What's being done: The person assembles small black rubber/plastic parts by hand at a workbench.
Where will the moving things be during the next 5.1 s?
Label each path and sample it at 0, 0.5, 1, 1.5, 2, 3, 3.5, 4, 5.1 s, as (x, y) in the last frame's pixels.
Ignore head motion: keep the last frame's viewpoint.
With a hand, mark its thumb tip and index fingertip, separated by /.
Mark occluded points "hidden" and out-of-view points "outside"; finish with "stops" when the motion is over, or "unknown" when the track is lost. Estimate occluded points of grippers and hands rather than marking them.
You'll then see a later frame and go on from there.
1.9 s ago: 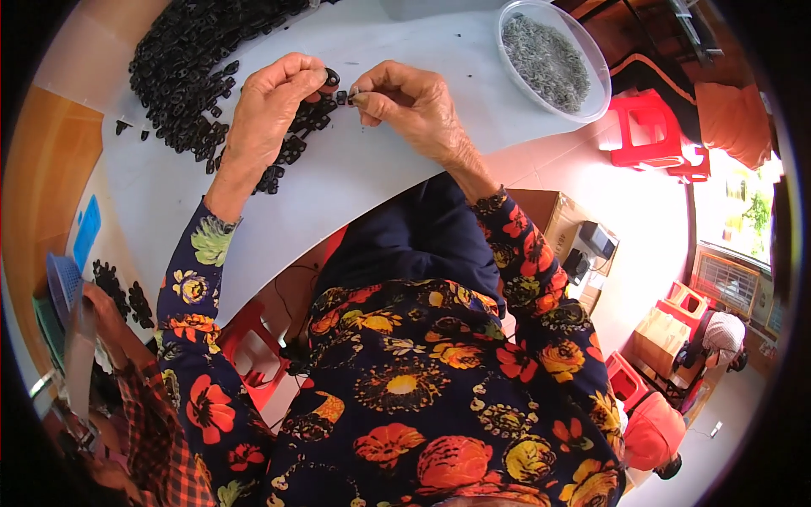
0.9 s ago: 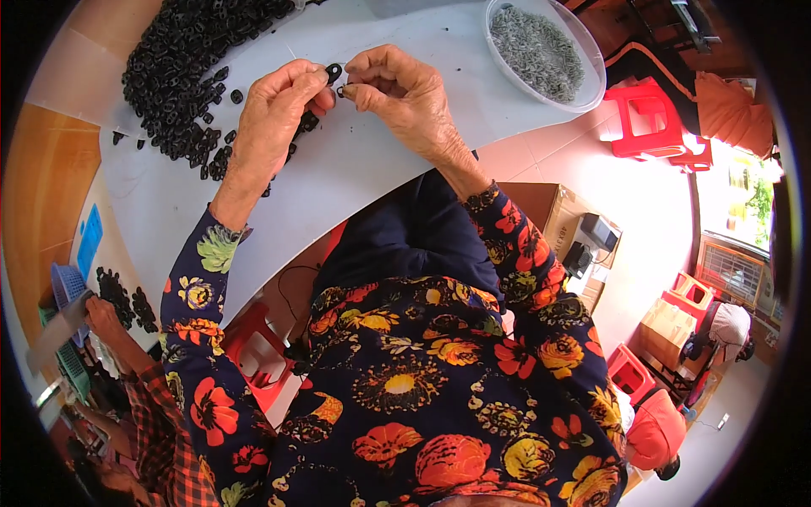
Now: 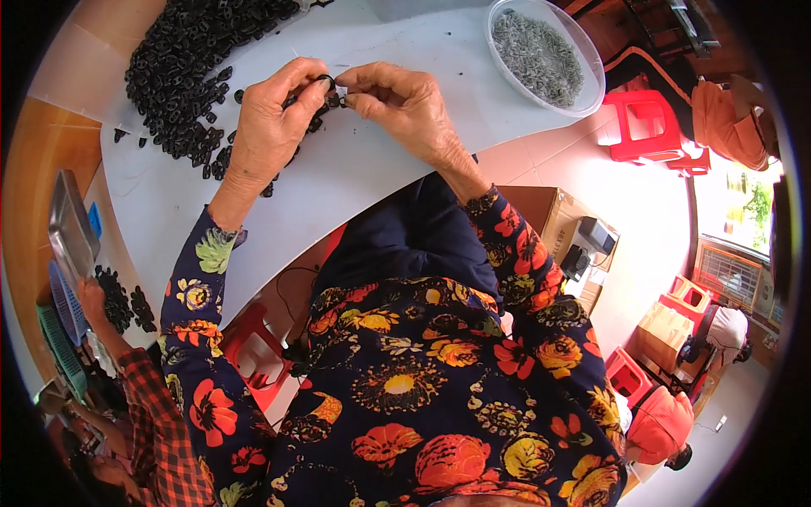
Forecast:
black oval plastic shell: (324, 82) (335, 81) (339, 80) (344, 82) (349, 76) (359, 75) (355, 69) (357, 74) (349, 79)
small black plastic insert: (345, 100) (350, 91) (346, 98) (348, 99) (356, 90) (362, 89) (361, 83) (360, 87) (351, 90)
left hand: (322, 85)/(322, 78) (326, 74)/(338, 73) (331, 73)/(342, 69) (342, 75)/(349, 76) (338, 53)/(348, 61) (351, 72)/(351, 91) (348, 69)/(347, 88) (349, 74)/(347, 92) (338, 74)/(337, 96)
right hand: (357, 96)/(347, 79) (360, 90)/(354, 74) (358, 94)/(354, 74) (360, 96)/(357, 71) (369, 86)/(368, 64) (372, 84)/(372, 65) (373, 82)/(371, 59) (372, 86)/(369, 64) (359, 98)/(360, 69)

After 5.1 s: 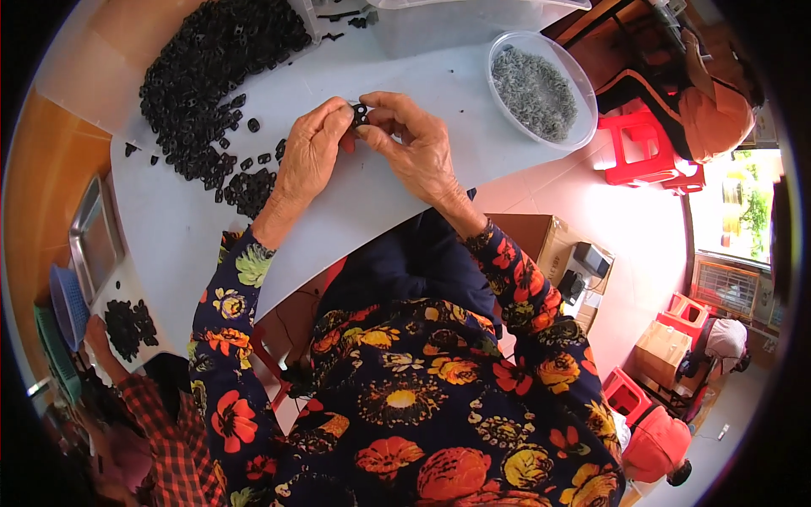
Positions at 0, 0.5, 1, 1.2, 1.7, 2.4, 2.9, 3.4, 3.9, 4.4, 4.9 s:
black oval plastic shell: (359, 112) (357, 129) (357, 127) (358, 129) (358, 129) (362, 121) (359, 119) (348, 113) (350, 113) (354, 114) (356, 116)
small black plastic insert: (360, 122) hidden hidden hidden hidden (361, 131) (360, 132) (366, 135) (376, 161) (381, 157) (380, 141)
left hand: (349, 107)/(347, 128) (344, 123)/(341, 137) (343, 117)/(344, 135) (347, 117)/(348, 136) (348, 121)/(342, 134) (356, 119)/(352, 131) (354, 118)/(350, 130) (339, 111)/(345, 128) (341, 112)/(346, 131) stops
right hand: (367, 130)/(369, 103) (355, 150)/(355, 116) (355, 147)/(356, 117) (357, 147)/(356, 120) (358, 148)/(355, 122) (367, 131)/(359, 108) (372, 133)/(357, 106) (379, 136)/(371, 114) (388, 145)/(383, 130) (383, 164)/(377, 148) (385, 147)/(383, 133)

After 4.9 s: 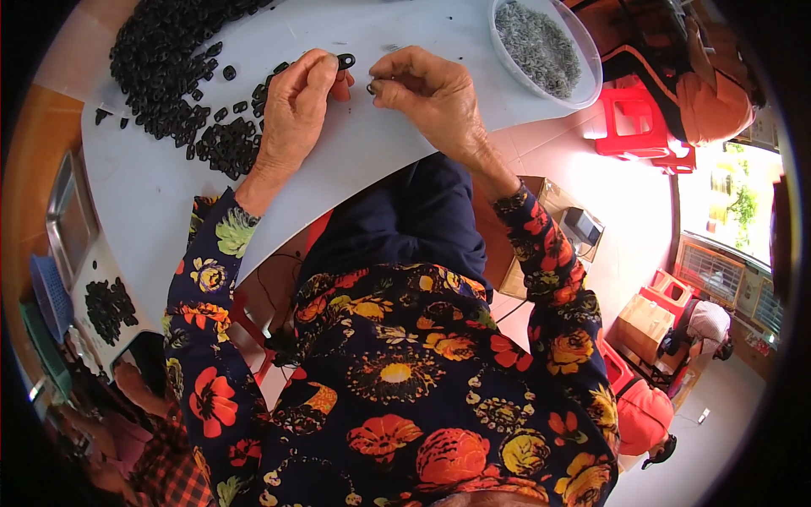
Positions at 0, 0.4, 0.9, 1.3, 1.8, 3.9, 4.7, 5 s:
black oval plastic shell: (345, 61) (352, 65) (351, 67) (351, 67) (354, 70) (364, 81) (390, 40) hidden
left hand: (333, 58)/(341, 81) (342, 69)/(349, 91) (339, 71)/(343, 88) (341, 70)/(343, 85) (343, 73)/(336, 81) (347, 73)/(342, 87) (344, 73)/(351, 102) (558, 399)/(558, 368)
right hand: (376, 94)/(374, 79) (376, 80)/(370, 72) (373, 85)/(372, 78) (376, 87)/(373, 76) (374, 85)/(371, 76) (359, 95)/(369, 75) (380, 46)/(391, 33) outside

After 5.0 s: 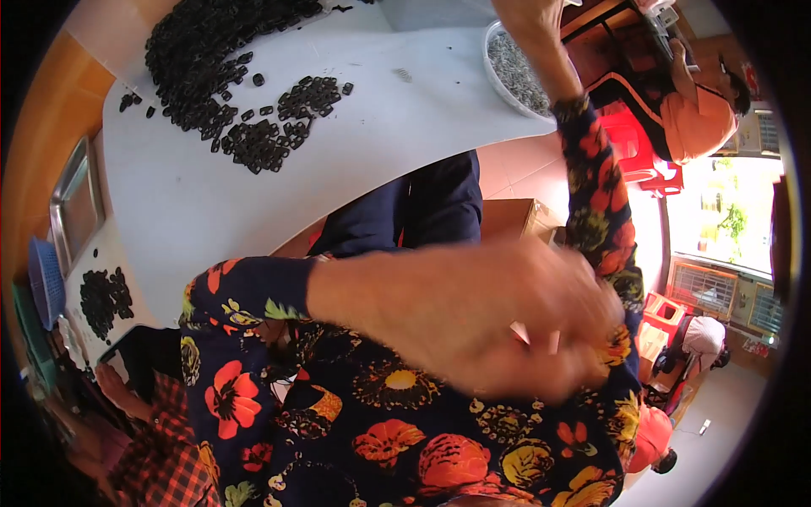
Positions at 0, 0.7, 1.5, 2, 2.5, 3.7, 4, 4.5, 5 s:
small black plastic insert: (347, 89) (347, 89) (357, 90) (364, 91) (369, 83) (367, 87) (366, 88) (358, 98) (366, 99)
left hand: (563, 350)/(558, 327) (443, 217)/(445, 192) (342, 100)/(345, 89) (357, 85)/(354, 83) (363, 87)/(360, 88) (361, 76)/(352, 69) (360, 80)/(357, 90) (350, 101)/(357, 99) (354, 103)/(365, 98)
right hand: outside (367, 60)/(366, 57) (378, 97)/(374, 89) (372, 98)/(371, 88) (377, 94)/(380, 89) (393, 105)/(392, 95) (390, 102)/(388, 93) (376, 90)/(376, 80) (378, 86)/(377, 77)

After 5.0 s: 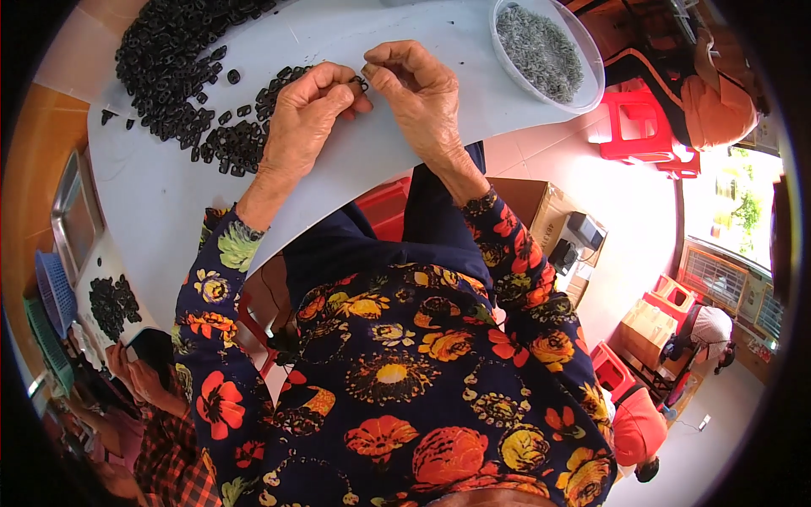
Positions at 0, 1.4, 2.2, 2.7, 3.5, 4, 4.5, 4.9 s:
left hand: (348, 89)/(361, 82) (349, 89)/(356, 82) (343, 86)/(354, 80) (339, 83)/(356, 80) (344, 77)/(357, 72) (294, 87)/(300, 84) (207, 80)/(210, 73) (232, 77)/(228, 78)
right hand: (373, 70)/(372, 59) (367, 72)/(362, 65) (364, 67)/(362, 74) (361, 67)/(362, 73) (365, 76)/(366, 73) (376, 77)/(372, 68) (368, 82)/(366, 74) (359, 89)/(357, 81)

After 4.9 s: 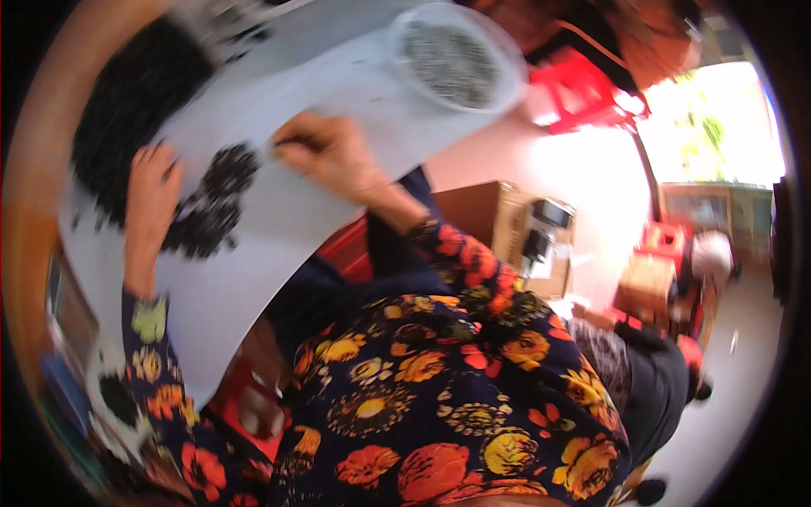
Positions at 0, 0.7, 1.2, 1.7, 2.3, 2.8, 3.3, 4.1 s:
black oval plastic shell: hidden hidden (250, 135) (268, 134) (277, 134) (274, 141) (276, 141) (294, 139)
left hand: (178, 159)/(174, 160) (173, 158)/(171, 156) (239, 134)/(250, 126) (254, 132)/(265, 124) (264, 135)/(266, 125) (260, 137)/(269, 129) (258, 131)/(273, 130) (277, 142)/(284, 132)
right hand: (288, 149)/(285, 141) (271, 148)/(270, 140) (292, 132)/(289, 129) (292, 119)/(283, 121) (288, 121)/(280, 121) (287, 127)/(280, 125) (285, 131)/(281, 128) (298, 126)/(293, 124)

